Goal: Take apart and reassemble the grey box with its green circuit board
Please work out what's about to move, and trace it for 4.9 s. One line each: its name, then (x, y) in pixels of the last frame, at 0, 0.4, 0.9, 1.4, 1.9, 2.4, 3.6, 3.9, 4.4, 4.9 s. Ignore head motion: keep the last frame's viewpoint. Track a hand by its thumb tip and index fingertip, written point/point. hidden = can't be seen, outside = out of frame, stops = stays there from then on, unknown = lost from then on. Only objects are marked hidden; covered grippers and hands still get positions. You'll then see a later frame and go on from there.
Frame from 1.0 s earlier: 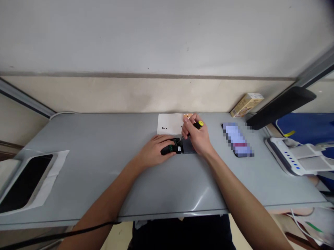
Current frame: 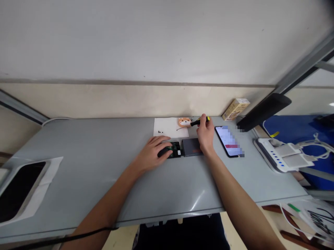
black and yellow screwdriver: (191, 127) (190, 125) (183, 129) (179, 132) (176, 134) (174, 135) (176, 134) (172, 132) (173, 134) (174, 135)
left hand: (170, 151)/(172, 147) (162, 140)/(164, 137) (165, 142)/(166, 142) (165, 143)/(166, 142) (159, 141)/(161, 145) (162, 143)/(163, 147) stops

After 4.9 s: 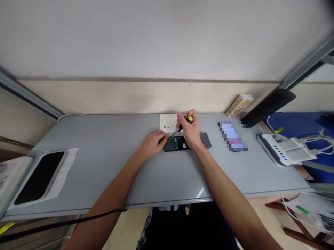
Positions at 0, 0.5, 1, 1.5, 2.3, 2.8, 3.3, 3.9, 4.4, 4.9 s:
black and yellow screwdriver: (181, 127) (193, 118) (209, 140) (194, 142) (189, 123) (185, 123) (189, 124) (187, 126) (186, 126) (183, 124)
grey box cover with red lettering: (204, 140) (204, 140) (197, 141) (181, 142) (180, 140) (178, 138) (174, 134) stops
left hand: (168, 137)/(170, 139) (169, 140)/(170, 138) (168, 153)/(172, 135) (168, 153)/(170, 134) (172, 150)/(173, 139) (169, 140)/(171, 137) (162, 130)/(166, 136) (163, 137)/(165, 137) stops
right hand: (180, 113)/(186, 117) (185, 114)/(185, 110) (202, 147)/(196, 134) (186, 151)/(182, 138) (201, 112)/(192, 121) (195, 115)/(188, 123) (201, 113)/(194, 121) (197, 114)/(190, 124) (197, 114)/(191, 123) (191, 116)/(186, 124)

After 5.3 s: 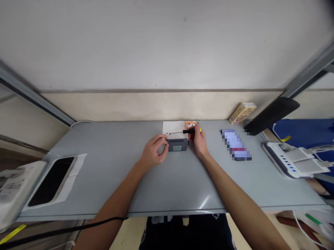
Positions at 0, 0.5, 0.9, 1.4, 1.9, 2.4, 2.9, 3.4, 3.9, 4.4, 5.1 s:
black and yellow screwdriver: (187, 131) (190, 130) (190, 130) (188, 132) (188, 131) (189, 132) (212, 130) (208, 132) (202, 130) (196, 123) (187, 130)
left hand: (167, 146)/(167, 148) (165, 131)/(167, 132) (171, 134)/(171, 134) (171, 135)/(172, 135) (171, 135)/(171, 136) (171, 135)/(172, 135) (183, 144)/(184, 141) (183, 144)/(186, 144) (182, 144)/(185, 145) (180, 144)/(186, 144) (162, 142)/(165, 138)
right hand: (197, 123)/(189, 130) (201, 123)/(193, 129) (201, 122)/(193, 129) (198, 123)/(191, 130) (200, 122)/(192, 130) (200, 122)/(191, 130) (226, 117)/(218, 126) (221, 117)/(211, 128) (209, 121)/(206, 123) (209, 118)/(202, 122) (192, 126)/(189, 127)

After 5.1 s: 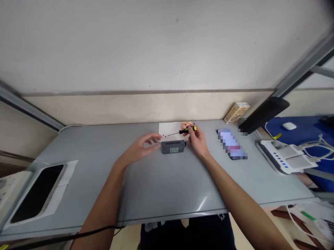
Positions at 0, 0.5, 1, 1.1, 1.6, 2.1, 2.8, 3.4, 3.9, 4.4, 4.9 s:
black and yellow screwdriver: (183, 131) (188, 128) (193, 127) (193, 127) (197, 132) (189, 133) (188, 133) (189, 133) (181, 132) (183, 130) (199, 130)
left hand: (158, 145)/(161, 141) (166, 142)/(168, 141) (172, 163)/(175, 142) (171, 162)/(175, 144) (168, 143)/(169, 148) (163, 141)/(168, 140) (162, 142)/(166, 141) (161, 143)/(168, 143) (161, 144)/(168, 143) (170, 149)/(178, 145) (171, 148)/(175, 145)
right hand: (188, 127)/(185, 128) (198, 122)/(193, 125) (204, 120)/(198, 123) (204, 120)/(198, 123) (204, 120)/(202, 130) (197, 122)/(197, 133) (196, 124)/(194, 133) (196, 124)/(195, 132) (187, 128)/(185, 129) (191, 126)/(189, 128) (207, 124)/(205, 126)

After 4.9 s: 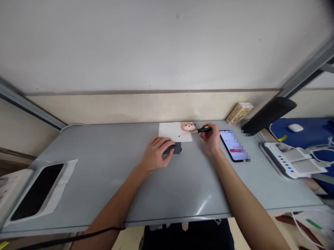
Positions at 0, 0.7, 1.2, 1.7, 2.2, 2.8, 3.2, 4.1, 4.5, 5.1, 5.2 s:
black and yellow screwdriver: (200, 131) (198, 133) (198, 134) (199, 133) (206, 129) (207, 130) (214, 130) (198, 160) (200, 160) stops
left hand: (171, 149)/(175, 146) (175, 149)/(178, 144) (174, 149)/(177, 144) (176, 150)/(180, 144) (168, 149)/(172, 144) (165, 144)/(167, 147) (172, 151)/(171, 144) (171, 148)/(174, 145) (170, 147)/(175, 145) (168, 148)/(175, 146) (168, 148)/(175, 146)
right hand: (209, 125)/(206, 127) (205, 125)/(202, 129) (205, 125)/(203, 129) (206, 125)/(203, 129) (215, 123)/(211, 127) (216, 123)/(211, 128) (226, 123)/(221, 129) (202, 153)/(203, 160) (205, 151)/(204, 158) stops

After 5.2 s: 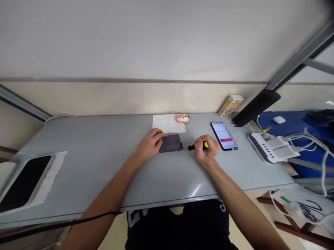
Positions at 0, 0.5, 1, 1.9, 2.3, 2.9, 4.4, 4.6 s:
black and yellow screwdriver: (193, 147) (185, 150) (180, 152) (187, 144) (188, 143) (197, 134) (186, 139) (188, 136)
grey box with green circuit board: (170, 143) (170, 144) (170, 143) (169, 143) (169, 143) (169, 142) (159, 149) (159, 148)
grey box cover with red lettering: (170, 143) (170, 144) (170, 143) (169, 143) (170, 142) (169, 142) (159, 149) (159, 148)
left hand: (161, 139)/(168, 137) (160, 140)/(169, 140) (156, 138)/(166, 140) (165, 143)/(167, 143) (170, 152)/(171, 148) (162, 126)/(161, 127) (153, 133)/(158, 131) (150, 136)/(157, 134)
right hand: (198, 141)/(198, 147) (190, 143)/(189, 148) (186, 147)/(183, 150) (196, 133)/(192, 139) (198, 133)/(193, 139) (206, 127)/(201, 131) (191, 133)/(190, 136) (195, 131)/(193, 134)

